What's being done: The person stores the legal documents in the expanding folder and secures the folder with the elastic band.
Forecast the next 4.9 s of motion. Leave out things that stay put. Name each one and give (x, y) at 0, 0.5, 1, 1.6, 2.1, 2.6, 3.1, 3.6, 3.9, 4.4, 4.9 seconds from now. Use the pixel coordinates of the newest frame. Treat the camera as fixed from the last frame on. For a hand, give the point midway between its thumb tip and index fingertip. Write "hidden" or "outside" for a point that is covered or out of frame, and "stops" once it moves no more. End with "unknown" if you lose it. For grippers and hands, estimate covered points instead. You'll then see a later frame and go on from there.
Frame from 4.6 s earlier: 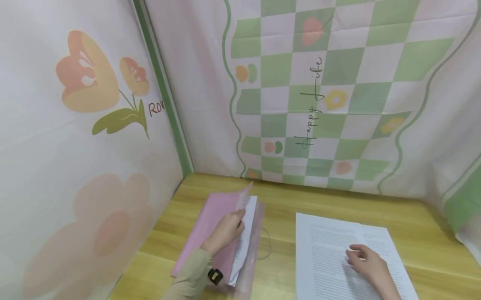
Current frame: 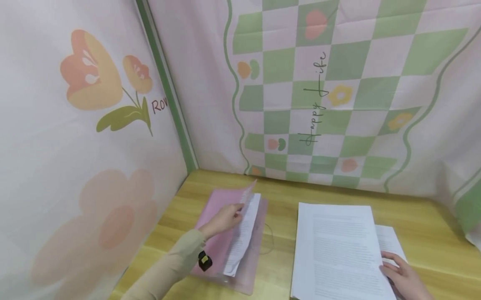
stack of printed documents: (333, 252) (329, 246) (312, 238) (294, 236) (285, 236) (276, 235) (269, 234) (263, 234) (259, 234) (257, 235) (254, 236)

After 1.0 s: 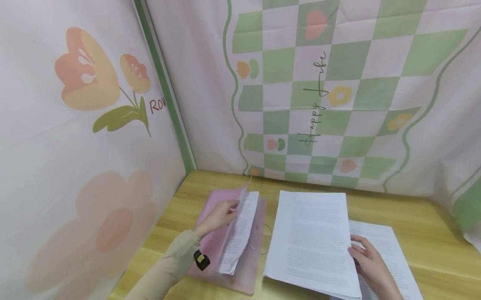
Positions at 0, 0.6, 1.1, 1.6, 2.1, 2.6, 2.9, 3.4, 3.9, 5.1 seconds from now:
stack of printed documents: (312, 238) (293, 237) (284, 237) (276, 236) (268, 235) (262, 235) (259, 235) (256, 236) (254, 237) (251, 236)
right hand: (360, 242) (339, 237) (329, 235) (320, 233) (309, 232) (302, 231) (297, 231) (290, 231) (286, 231) (273, 230)

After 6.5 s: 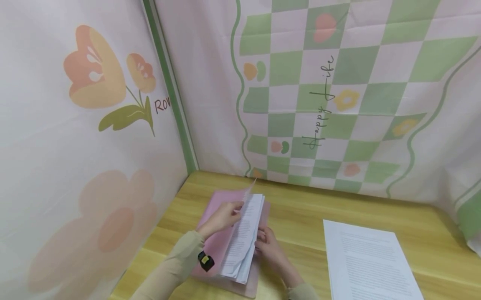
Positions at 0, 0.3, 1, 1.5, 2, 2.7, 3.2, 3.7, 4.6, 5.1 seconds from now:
right hand: (265, 235) (264, 236) (263, 234) (263, 235) (270, 238) (298, 242) (330, 247) (359, 254) (395, 266) (406, 273)

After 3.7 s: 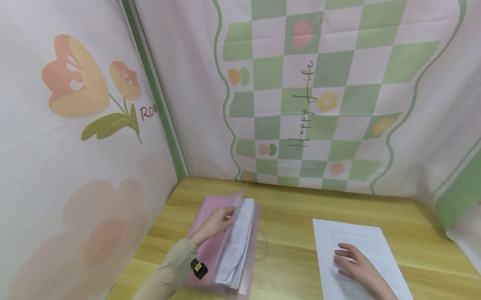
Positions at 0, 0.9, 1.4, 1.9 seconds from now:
right hand: (347, 250) (381, 259) (392, 266) (396, 276)

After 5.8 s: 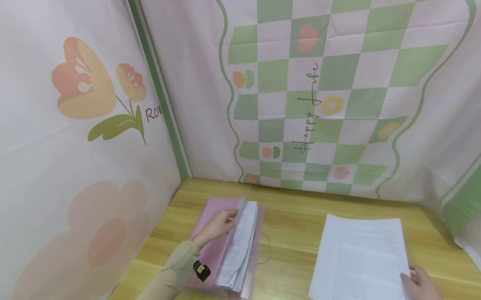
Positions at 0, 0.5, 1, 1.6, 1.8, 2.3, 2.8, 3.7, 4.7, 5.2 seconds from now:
stack of printed documents: hidden hidden (343, 255) (322, 249) (314, 248) (301, 248) (293, 250) (288, 247) (278, 246) (272, 246)

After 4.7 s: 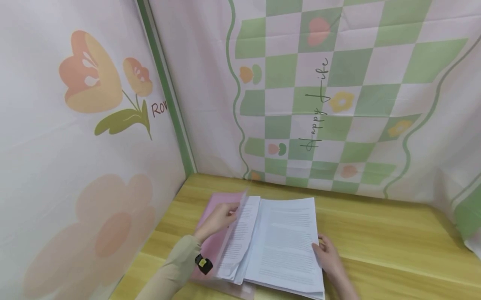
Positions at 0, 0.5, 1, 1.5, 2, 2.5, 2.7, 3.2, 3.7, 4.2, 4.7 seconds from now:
stack of printed documents: (283, 244) (277, 244) (275, 245) (272, 244) (266, 243) (266, 243) (264, 243) (261, 242) (258, 243) stops
right hand: (324, 238) (317, 237) (315, 238) (312, 238) (306, 235) (304, 235) (302, 235) (295, 233) (290, 232) (292, 237) (291, 237)

